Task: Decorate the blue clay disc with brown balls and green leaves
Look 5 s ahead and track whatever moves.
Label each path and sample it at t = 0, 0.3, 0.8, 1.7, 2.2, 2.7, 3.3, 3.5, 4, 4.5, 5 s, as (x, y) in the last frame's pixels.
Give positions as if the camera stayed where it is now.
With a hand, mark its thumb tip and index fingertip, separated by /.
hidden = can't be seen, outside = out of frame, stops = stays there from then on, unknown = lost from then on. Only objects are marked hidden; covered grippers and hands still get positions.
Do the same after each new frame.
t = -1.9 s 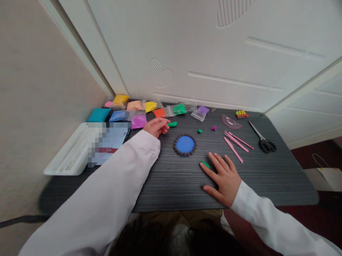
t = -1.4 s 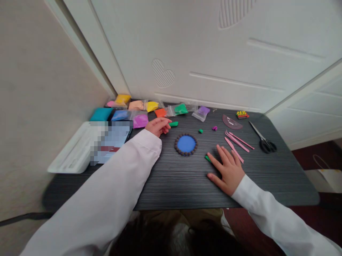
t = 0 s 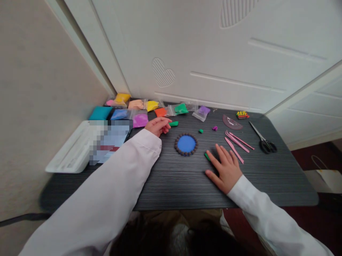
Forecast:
green clay piece: (207, 156) hidden hidden hidden (208, 151) (215, 153) hidden hidden hidden (214, 152) (217, 155)
right hand: (207, 173)/(207, 154) (206, 173)/(205, 154) (206, 172)/(206, 153) (203, 171)/(203, 153) (210, 157)/(211, 151) (218, 155)/(218, 146) (200, 148)/(203, 130) (205, 161)/(207, 141) (206, 158)/(210, 139) (219, 157)/(215, 153) (219, 144)/(222, 150)

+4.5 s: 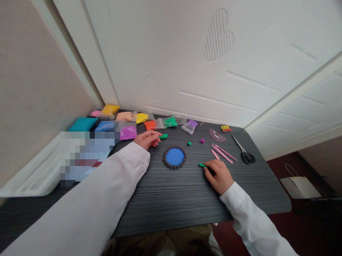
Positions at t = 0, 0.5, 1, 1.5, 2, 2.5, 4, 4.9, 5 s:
green clay piece: (202, 165) (205, 168) hidden hidden hidden hidden hidden hidden (205, 173)
right hand: (207, 170)/(203, 166) (207, 157)/(209, 163) (197, 156)/(203, 163) (197, 157)/(201, 163) (195, 160)/(200, 165) (197, 158)/(202, 164) (195, 158)/(199, 164) (198, 158)/(202, 164) (201, 156)/(205, 163)

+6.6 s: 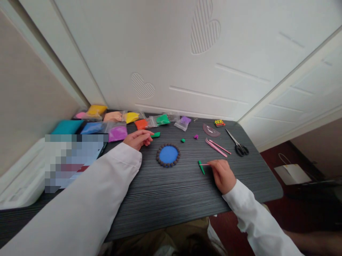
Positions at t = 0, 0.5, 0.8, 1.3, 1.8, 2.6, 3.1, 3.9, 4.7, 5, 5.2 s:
green clay piece: (201, 167) (201, 167) (201, 167) (201, 170) (203, 173) (202, 172) (201, 170) (179, 156) (182, 158) stops
pink plastic clay knife: (208, 164) (208, 166) (206, 166) (201, 167) (206, 164) (218, 158) stops
right hand: (214, 168)/(208, 165) (214, 168)/(206, 166) (213, 168)/(206, 166) (210, 168)/(202, 167) (213, 165)/(207, 163) (208, 171)/(209, 171) (204, 174)/(203, 172) (184, 159)/(180, 153) (186, 162)/(183, 153) stops

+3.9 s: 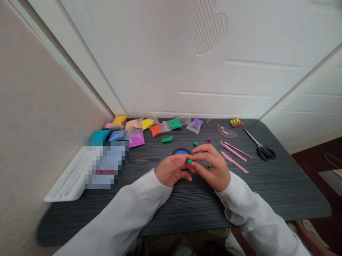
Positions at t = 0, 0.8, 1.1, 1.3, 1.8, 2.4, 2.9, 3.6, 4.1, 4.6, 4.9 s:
green clay piece: (190, 161) (193, 163) (193, 163) (193, 164) (193, 166) (193, 169) (188, 164) (182, 164) (170, 148) (161, 147) (160, 146)
green clay piece: (209, 166) (209, 166) (209, 166) (209, 166) (209, 166) (209, 166) (209, 166) (210, 166) (205, 154) stops
left hand: (185, 159)/(195, 158) (191, 166)/(192, 163) (190, 165)/(192, 162) (189, 163)/(193, 163) (191, 167)/(192, 165) (191, 171)/(192, 169) (189, 170)/(183, 167) (182, 161)/(180, 161) (170, 149)/(172, 142) (163, 145)/(164, 142) (161, 143)/(163, 140)
right hand: (195, 164)/(190, 159) (197, 167)/(193, 159) (197, 168)/(193, 160) (197, 168)/(193, 161) (196, 170)/(191, 165) (196, 171)/(196, 167) (197, 172)/(197, 163) (212, 170)/(211, 167) (207, 157)/(202, 153) (202, 156)/(199, 150) (201, 156)/(203, 153)

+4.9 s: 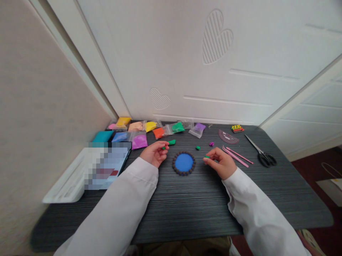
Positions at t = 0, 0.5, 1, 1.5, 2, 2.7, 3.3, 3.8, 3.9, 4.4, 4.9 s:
green clay piece: (164, 149) (166, 159) (170, 172) (174, 186) (179, 191) stops
green clay piece: (206, 157) (207, 156) (206, 166) (206, 177) (205, 189) (197, 189) stops
left hand: (165, 146)/(167, 143) (168, 143)/(169, 141) (163, 140)/(165, 137) (176, 192)/(178, 184) (180, 195)/(182, 186) (180, 193)/(181, 181) (183, 178)/(184, 168) (180, 177)/(182, 170) (181, 176)/(182, 170) (182, 175)/(184, 173) (181, 178)/(182, 168)
right hand: (204, 160)/(206, 157) (206, 157)/(204, 155) (208, 154)/(205, 150) (208, 186)/(205, 179) (203, 193)/(204, 188) (199, 194)/(193, 188) (193, 175)/(189, 167) (192, 176)/(188, 171) (191, 176)/(188, 171) (191, 175)/(188, 171) (194, 175)/(190, 170)

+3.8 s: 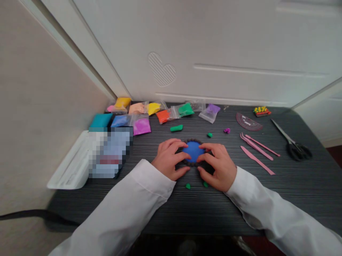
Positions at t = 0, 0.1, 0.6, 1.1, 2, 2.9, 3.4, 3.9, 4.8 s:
left hand: (188, 168)/(190, 160) (189, 168)/(191, 161) (191, 167)/(193, 164) (189, 170)/(190, 158) (185, 166)/(187, 158) (183, 163)/(186, 160) (182, 161)/(185, 157) (177, 152)/(179, 145) (180, 150)/(181, 144)
right hand: (202, 168)/(198, 162) (202, 168)/(198, 163) (201, 167)/(198, 162) (205, 167)/(201, 161) (210, 163)/(205, 157) (211, 159)/(207, 155) (211, 158)/(207, 154) (212, 156)/(207, 151) (211, 153)/(207, 148)

